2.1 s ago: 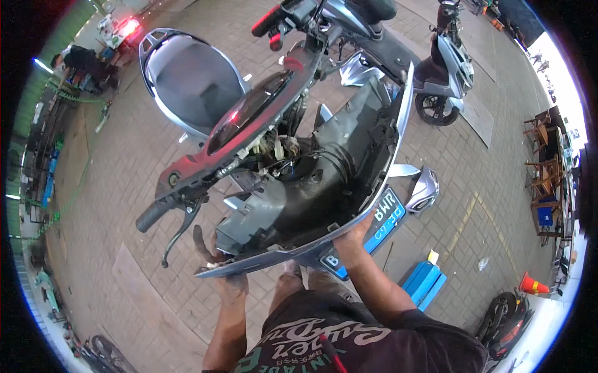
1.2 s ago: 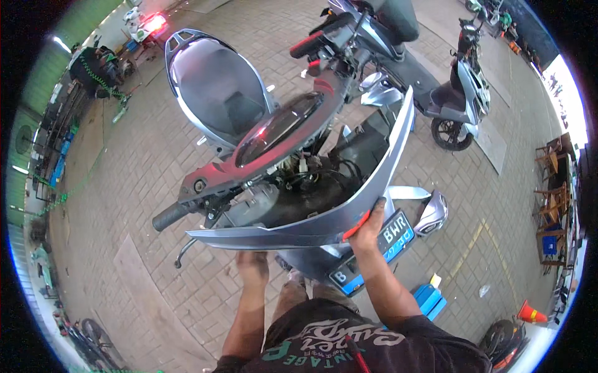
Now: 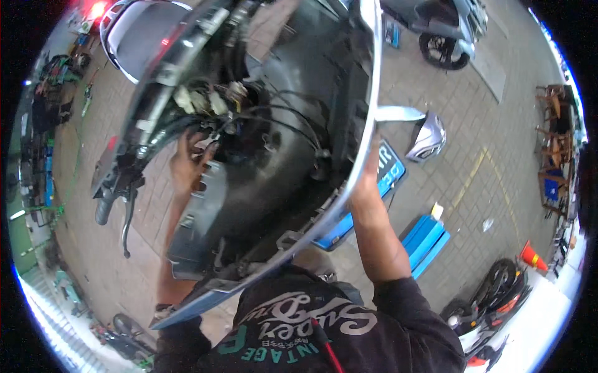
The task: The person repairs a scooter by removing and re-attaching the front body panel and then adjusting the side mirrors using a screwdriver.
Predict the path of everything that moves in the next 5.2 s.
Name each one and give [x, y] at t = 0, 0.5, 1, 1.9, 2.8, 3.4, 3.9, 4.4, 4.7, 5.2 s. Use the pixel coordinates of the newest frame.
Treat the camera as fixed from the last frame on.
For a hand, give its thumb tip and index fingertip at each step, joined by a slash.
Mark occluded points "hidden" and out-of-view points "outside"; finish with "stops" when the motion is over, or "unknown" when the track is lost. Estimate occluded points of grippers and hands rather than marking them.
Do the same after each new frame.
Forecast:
silver handlebar front cover with red 93 sticker: [308, 177] [335, 176] [320, 167] [305, 140] [294, 156] [290, 160] [276, 154] [277, 163] [255, 136] [241, 112]
left hand: [211, 147]/[192, 129] [219, 129]/[231, 71] [215, 122]/[211, 80] [204, 144]/[189, 130] [202, 155]/[202, 140] [195, 127]/[202, 119] [176, 223]/[177, 189] [188, 216]/[181, 188] [156, 206]/[163, 180] [147, 201]/[153, 166]
right hand: [376, 120]/[339, 109] [389, 108]/[337, 103] [389, 114]/[339, 101] [371, 99]/[346, 93] [381, 92]/[360, 78] [378, 95]/[352, 80] [366, 90]/[346, 87] [361, 101]/[348, 87] [331, 51]/[347, 52] [310, 30]/[342, 30]

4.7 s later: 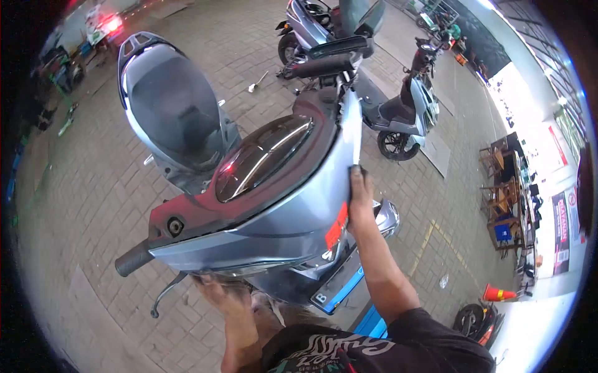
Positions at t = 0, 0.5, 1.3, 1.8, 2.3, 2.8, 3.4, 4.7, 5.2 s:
silver handlebar front cover with red 93 sticker: [301, 224] [294, 205] [276, 208] [287, 216] [290, 216] [287, 204] [292, 199] [277, 185] [273, 191]
left hand: [202, 274]/[193, 249] [198, 267]/[191, 234] [180, 261]/[182, 238] [203, 262]/[186, 241] [203, 265]/[189, 242] [228, 294]/[184, 284] [294, 220]/[258, 180] [330, 121]/[299, 87] [324, 117]/[301, 103]
right hand: [353, 168]/[352, 165] [344, 152]/[351, 148] [331, 158]/[340, 153] [351, 157]/[346, 151] [355, 160]/[350, 152] [351, 156]/[349, 151] [334, 161]/[342, 151] [326, 145]/[331, 133] [326, 147]/[338, 126]

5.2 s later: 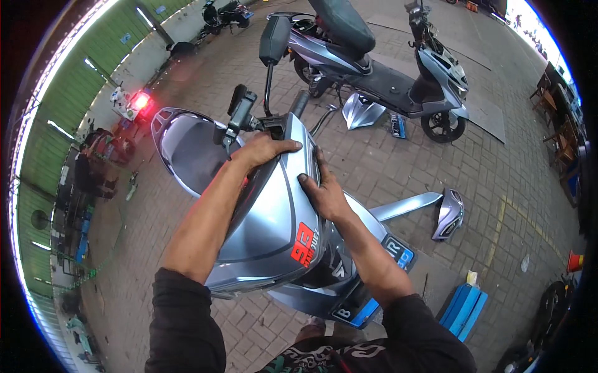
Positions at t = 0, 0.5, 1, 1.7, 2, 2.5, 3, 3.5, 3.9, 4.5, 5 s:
silver handlebar front cover with red 93 sticker: [271, 222] [270, 218] [271, 218] [275, 225] [273, 225] [282, 225] [287, 236] [303, 247] [319, 250] [265, 251] [263, 245]
left hand: [297, 145]/[284, 137] [290, 134]/[284, 134] [291, 133]/[289, 123] [269, 154]/[249, 137] [275, 236]/[247, 187] [303, 180]/[261, 148] [290, 179]/[262, 155] [249, 293]/[244, 279] [297, 281]/[270, 278] [224, 294]/[222, 266] [260, 250]/[211, 235]
right hand: [301, 174]/[319, 146] [299, 176]/[317, 150] [299, 177]/[316, 150] [305, 172]/[323, 152] [307, 176]/[322, 153] [304, 179]/[300, 151] [314, 187]/[331, 157] [350, 165]/[345, 156] [349, 166]/[358, 143] [278, 219]/[265, 193] [260, 224]/[250, 203]

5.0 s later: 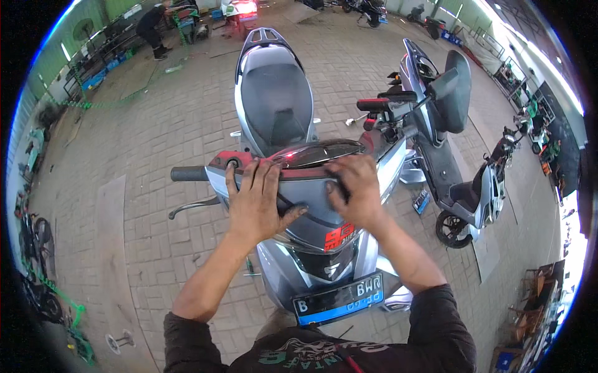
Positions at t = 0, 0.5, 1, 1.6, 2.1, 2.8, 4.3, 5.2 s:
silver handlebar front cover with red 93 sticker: [313, 207] [309, 211] [308, 223] [314, 211] [319, 206] [303, 217] [311, 196] [320, 187]
left hand: [302, 209]/[275, 164] [278, 204]/[258, 167] [249, 184]/[238, 164] [322, 214]/[310, 172] [315, 211]/[299, 172] [358, 189]/[344, 140] [372, 170]/[364, 139] [352, 130]/[346, 131]
right hand: [325, 190]/[334, 168] [316, 185]/[328, 172] [321, 189]/[334, 177] [382, 156]/[399, 139] [375, 153]/[383, 126] [377, 154]/[385, 136] [361, 136]/[364, 124] [371, 184]/[359, 189]

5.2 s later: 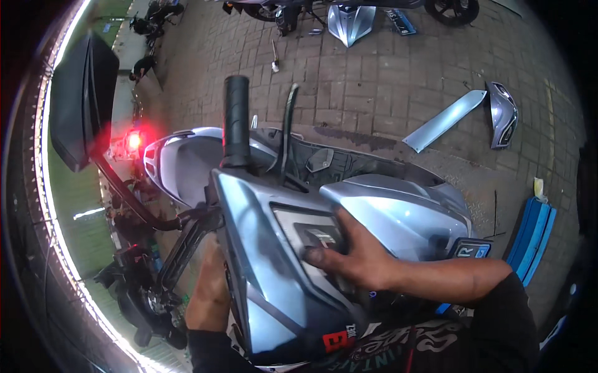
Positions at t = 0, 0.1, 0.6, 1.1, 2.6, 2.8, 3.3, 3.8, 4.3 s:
silver handlebar front cover with red 93 sticker: [285, 294] [292, 291] [310, 299] [326, 285] [316, 241] [314, 229] [450, 212] hidden hidden
left hand: [220, 222]/[234, 192] [229, 220]/[238, 189] [243, 248]/[233, 207] [258, 269]/[235, 220] [265, 323]/[234, 319] [263, 330]/[232, 323] [238, 329]/[236, 323] [282, 284]/[282, 282] [311, 261]/[314, 255]
right hand: [302, 260]/[323, 213] [311, 262]/[322, 213] [314, 258]/[337, 219] [326, 246]/[348, 200] [344, 218]/[353, 187] [336, 215]/[340, 180] [463, 286]/[486, 278] [367, 304]/[377, 302] [371, 263]/[379, 260]

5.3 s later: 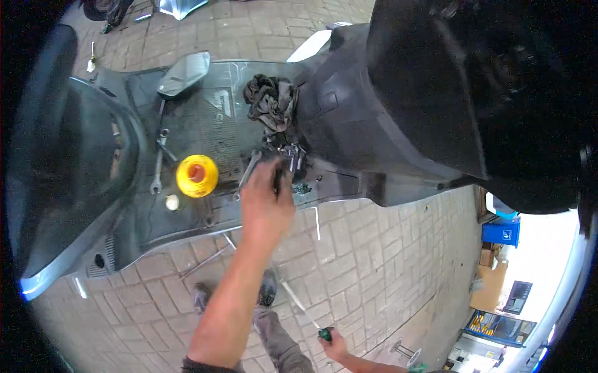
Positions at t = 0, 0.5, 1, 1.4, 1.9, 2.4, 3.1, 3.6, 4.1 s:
long green-handled screwdriver: [307, 313] outside hidden outside hidden hidden hidden outside [512, 113]
right hand: [321, 338]/[325, 330] outside outside outside outside/[203, 367] unknown

